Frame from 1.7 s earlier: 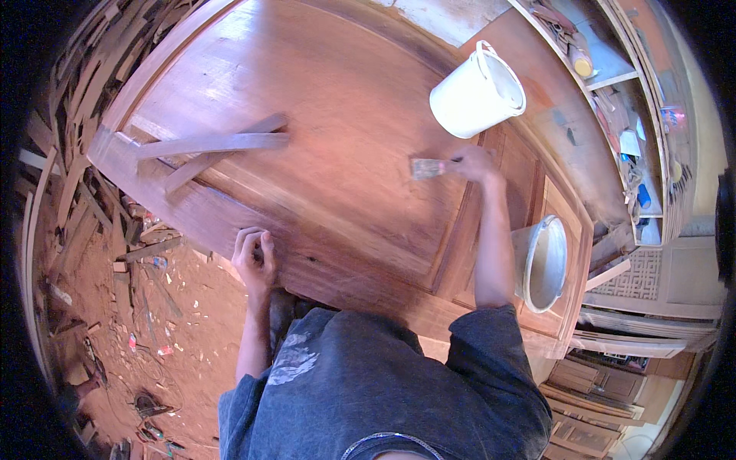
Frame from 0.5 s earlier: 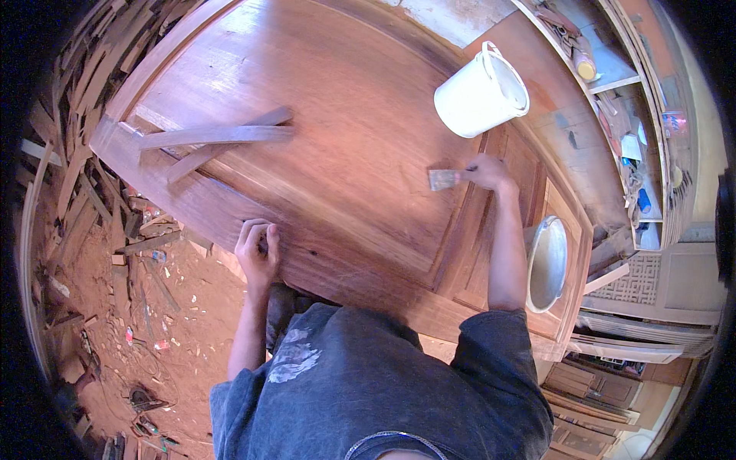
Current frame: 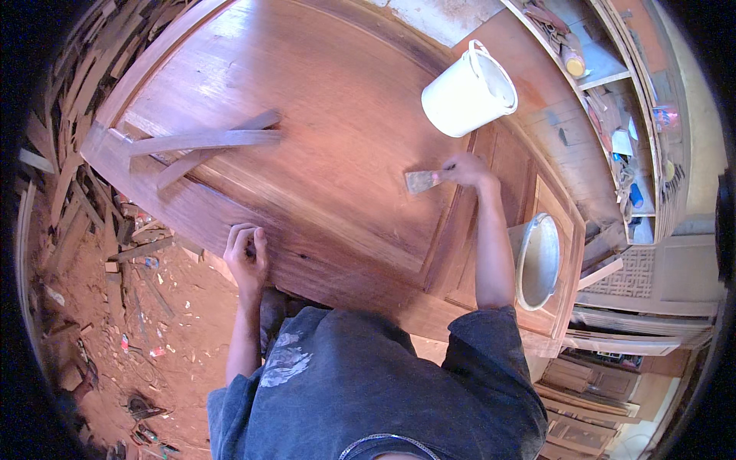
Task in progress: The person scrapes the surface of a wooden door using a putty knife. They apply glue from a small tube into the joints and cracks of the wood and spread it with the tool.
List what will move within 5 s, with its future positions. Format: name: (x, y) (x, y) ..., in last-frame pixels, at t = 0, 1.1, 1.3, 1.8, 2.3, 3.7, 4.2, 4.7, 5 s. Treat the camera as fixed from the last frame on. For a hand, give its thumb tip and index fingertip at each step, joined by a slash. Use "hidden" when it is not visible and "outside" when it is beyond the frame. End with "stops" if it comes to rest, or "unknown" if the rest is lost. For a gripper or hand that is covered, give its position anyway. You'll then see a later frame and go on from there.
putty knife: (436, 177) (427, 158) (430, 163) (426, 160) (421, 150) (409, 143) (407, 143) (398, 145) (390, 140)
right hand: (434, 179)/(445, 177) (426, 162)/(441, 155) (427, 167)/(439, 164) (422, 162)/(435, 160) (417, 152)/(434, 151) (405, 146)/(420, 142) (400, 145)/(417, 143) (392, 148)/(409, 145) (386, 143)/(405, 142)

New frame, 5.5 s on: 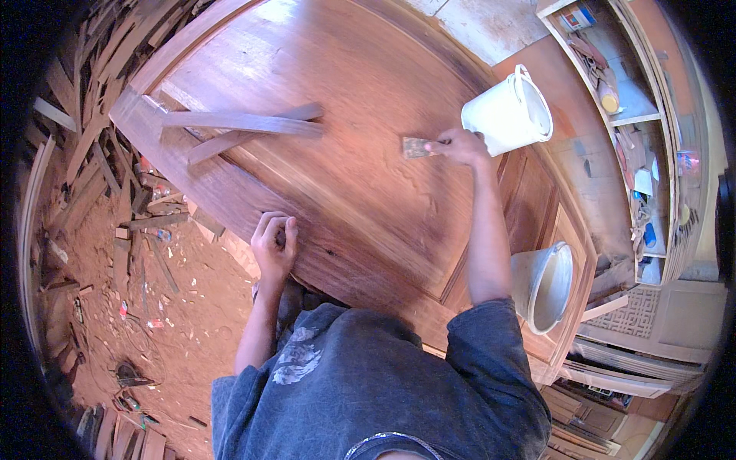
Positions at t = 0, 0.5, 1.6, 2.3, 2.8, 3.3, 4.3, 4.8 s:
putty knife: (430, 147) (424, 150) (440, 167) (446, 169) (446, 169) (446, 169) (448, 178) (442, 165)
right hand: (424, 148)/(439, 151) (417, 151)/(433, 153) (444, 177)/(450, 169) (412, 175)/(412, 173) (381, 190)/(399, 160) (382, 192)/(402, 157) (466, 196)/(458, 177) (463, 178)/(452, 163)

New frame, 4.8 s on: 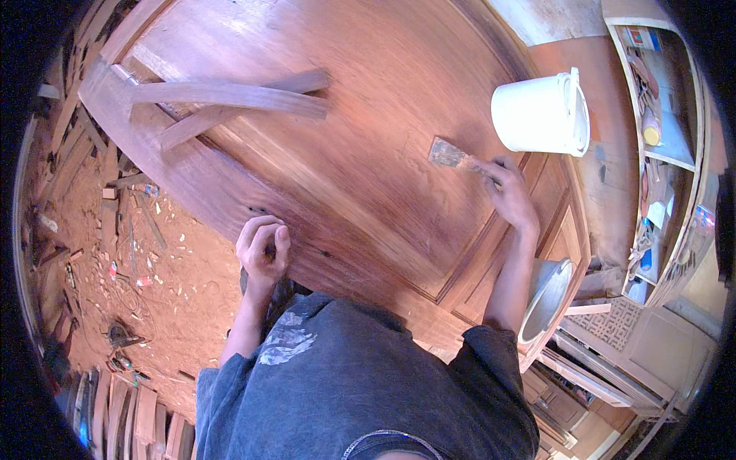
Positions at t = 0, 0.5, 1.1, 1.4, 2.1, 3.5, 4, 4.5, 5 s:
putty knife: (463, 160) (463, 152) (456, 133) (444, 128) (422, 124) (428, 112) (489, 202) (396, 250) (395, 246)
right hand: (484, 178)/(475, 158) (481, 164)/(473, 147) (474, 142)/(466, 128) (466, 136)/(458, 122) (446, 129)/(438, 116) (448, 123)/(440, 108) (492, 219)/(495, 206) (402, 268)/(412, 257) (400, 265)/(410, 253)

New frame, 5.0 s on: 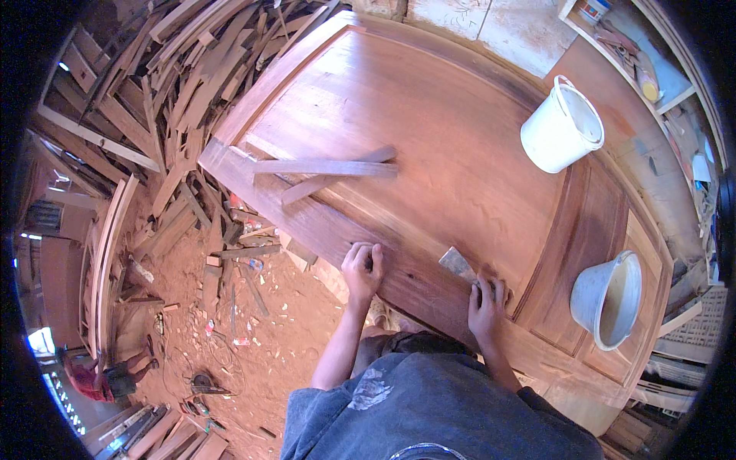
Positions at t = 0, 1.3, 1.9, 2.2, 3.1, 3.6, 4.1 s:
putty knife: (467, 271) (502, 224) (460, 214) (422, 192) (397, 161) (408, 169) (405, 180)
pair of wooden strips: (330, 169) (330, 169) (330, 169) (322, 172) (296, 173) stops
left hand: (377, 245)/(375, 251) (372, 243)/(371, 250) (375, 201)/(354, 171) (331, 180)/(328, 159) (306, 180)/(292, 166) stops
right hand: (475, 289)/(482, 277) (513, 234)/(512, 223) (478, 227)/(479, 216) (436, 210)/(439, 199) (409, 177)/(413, 172) (420, 186)/(425, 178) (417, 197)/(421, 187)

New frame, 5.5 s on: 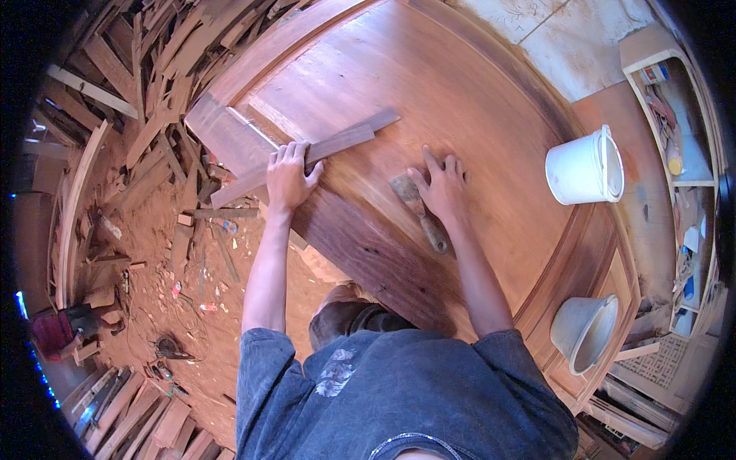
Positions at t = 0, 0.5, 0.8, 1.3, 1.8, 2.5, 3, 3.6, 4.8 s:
putty knife: (419, 208) (419, 208) (419, 208) (419, 208) (419, 208) (419, 208) (419, 208) (457, 199) (449, 166)
right hand: (411, 170)/(428, 148) (415, 168)/(428, 147) (411, 165)/(423, 144) (408, 161)/(420, 141) (394, 155)/(415, 128) (406, 159)/(423, 135) (407, 158)/(426, 135) (464, 221)/(461, 196) (459, 173)/(450, 161)

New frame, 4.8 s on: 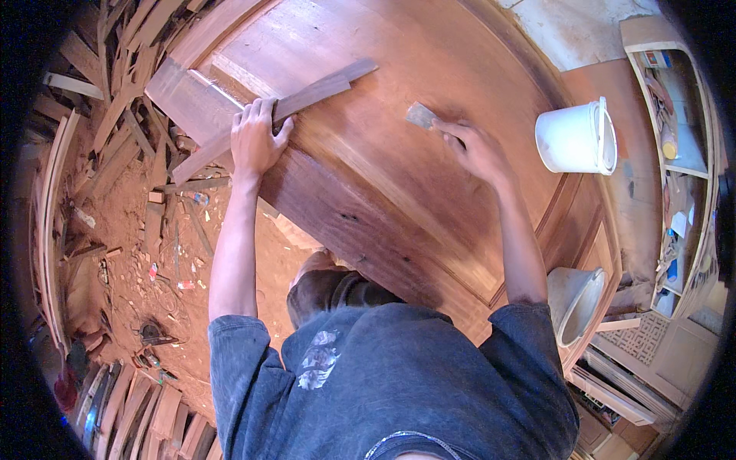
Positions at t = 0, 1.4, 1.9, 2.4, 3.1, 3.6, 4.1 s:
putty knife: (435, 124) (400, 149) stops
right hand: (445, 132)/(434, 119) (403, 118)/(408, 112) (384, 83)/(388, 80) (379, 119)/(385, 91) (391, 123)/(401, 95) stops

